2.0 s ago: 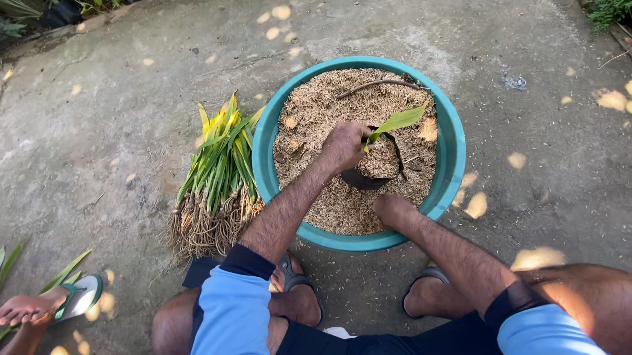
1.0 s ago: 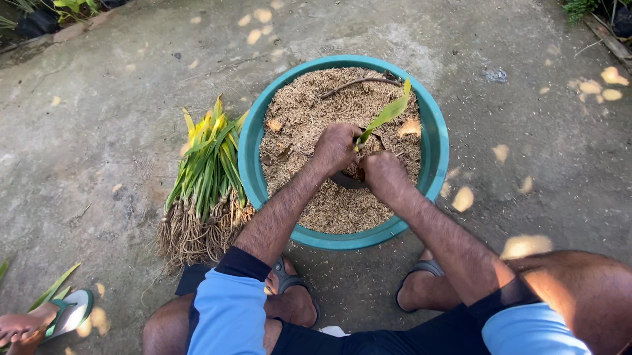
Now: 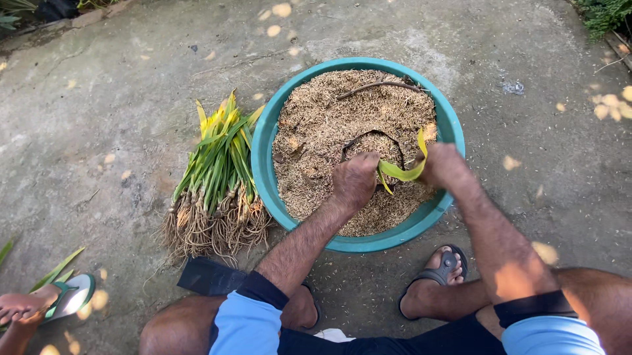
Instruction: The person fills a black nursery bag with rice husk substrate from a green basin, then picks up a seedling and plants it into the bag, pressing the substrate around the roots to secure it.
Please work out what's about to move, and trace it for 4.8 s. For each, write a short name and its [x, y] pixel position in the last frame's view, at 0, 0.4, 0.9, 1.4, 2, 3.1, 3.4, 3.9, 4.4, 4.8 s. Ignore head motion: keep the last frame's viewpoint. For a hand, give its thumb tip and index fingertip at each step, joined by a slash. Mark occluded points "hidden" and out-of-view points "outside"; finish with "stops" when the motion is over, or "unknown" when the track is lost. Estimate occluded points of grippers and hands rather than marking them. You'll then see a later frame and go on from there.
black nursery bag: [373, 161] [370, 158] [370, 163] [375, 162] [367, 164] [363, 163] [363, 166] [363, 167] [358, 169] [357, 167]
green leafy seedling: [398, 173] [402, 180] [403, 178] [389, 143] [397, 157] [384, 144] [372, 147] [376, 139] [361, 134] [347, 134]
left hand: [371, 163]/[377, 161] [371, 167]/[378, 165] [371, 168]/[377, 166] [365, 151]/[367, 145] [357, 142]/[355, 145] [343, 140]/[344, 149] [342, 141]/[345, 146] [344, 142]/[337, 141] [333, 145]/[339, 153] [338, 149]/[327, 163]
right hand: [418, 177]/[423, 166] [377, 148]/[372, 130] [357, 152]/[349, 150] [387, 128]/[386, 127] [357, 146]/[362, 134] [342, 151]/[340, 134] [342, 148]/[345, 152] [362, 146]/[367, 148] [346, 154]/[336, 148] [341, 145]/[340, 144]

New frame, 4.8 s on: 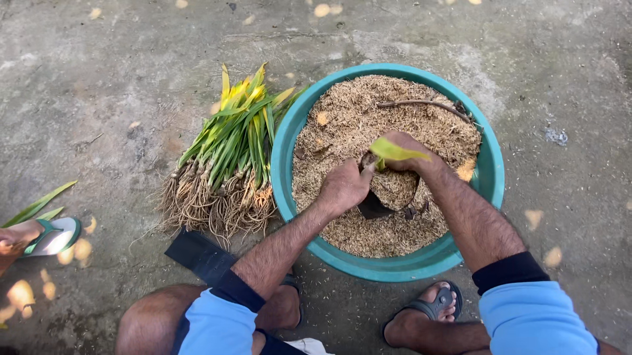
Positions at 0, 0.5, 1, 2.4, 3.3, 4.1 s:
black nursery bag: [389, 188] [392, 190] [387, 192] [402, 179] [391, 180] [400, 179]
green leafy seedling: [387, 151] [405, 171] [405, 153] [421, 128] [401, 135] [405, 134]
left hand: [377, 168]/[359, 177] [373, 180]/[369, 192] [369, 168]/[369, 181] [377, 174]/[382, 186] [385, 189]/[384, 209] [416, 222]/[421, 184]
right hand: [376, 159]/[375, 157] [380, 200]/[399, 155] [378, 186]/[405, 160] [392, 189]/[425, 165] [397, 191]/[418, 146] [432, 182]/[429, 182]

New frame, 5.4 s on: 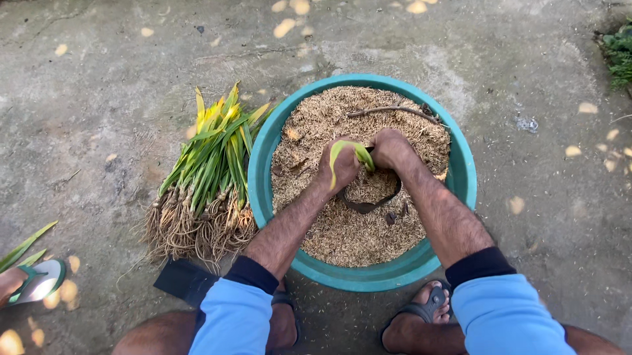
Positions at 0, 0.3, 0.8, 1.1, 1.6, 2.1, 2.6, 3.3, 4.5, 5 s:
black nursery bag: [368, 182] [364, 183] [363, 189] [359, 193] [370, 180] [371, 178] [374, 179] [373, 179] [370, 182] [368, 184]
green leafy seedling: [357, 149] [355, 145] [365, 131] [354, 140] [364, 131] [364, 138] [368, 133] [369, 133] [356, 154] [358, 150]
left hand: [358, 152]/[363, 158] [352, 158]/[349, 157] [350, 163]/[348, 171] [349, 167]/[344, 172] [348, 177]/[342, 187] [346, 179]/[344, 187] [364, 219]/[372, 200] [362, 199]/[364, 198] [374, 149]/[373, 132] [382, 152]/[378, 158]
right hand: [375, 160]/[369, 163] [368, 166]/[367, 163] [349, 178]/[368, 150] [350, 185]/[373, 160] [367, 215]/[348, 188] [365, 213]/[350, 189] [388, 200]/[381, 199] [402, 205]/[390, 197] [405, 189]/[383, 161] [393, 189]/[379, 168]

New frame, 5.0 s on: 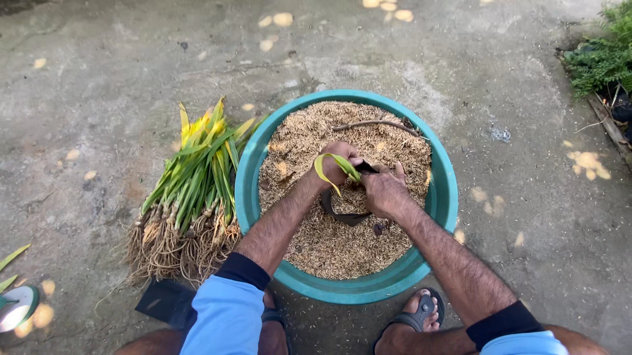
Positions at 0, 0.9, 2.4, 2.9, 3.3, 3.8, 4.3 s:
green leafy seedling: [340, 162] [334, 166] [342, 158] [332, 145] [334, 159] stops
left hand: [363, 162]/[360, 169] [330, 165]/[328, 172] [360, 217]/[363, 214] [343, 203]/[353, 232] [352, 222]/[358, 232] [333, 204]/[337, 221] [329, 191]/[333, 205]
right hand: [375, 198]/[361, 178] [373, 172]/[356, 163] [381, 200]/[378, 208] [356, 217]/[363, 162] [356, 217]/[355, 167] [338, 214]/[356, 169] [334, 205]/[354, 170]

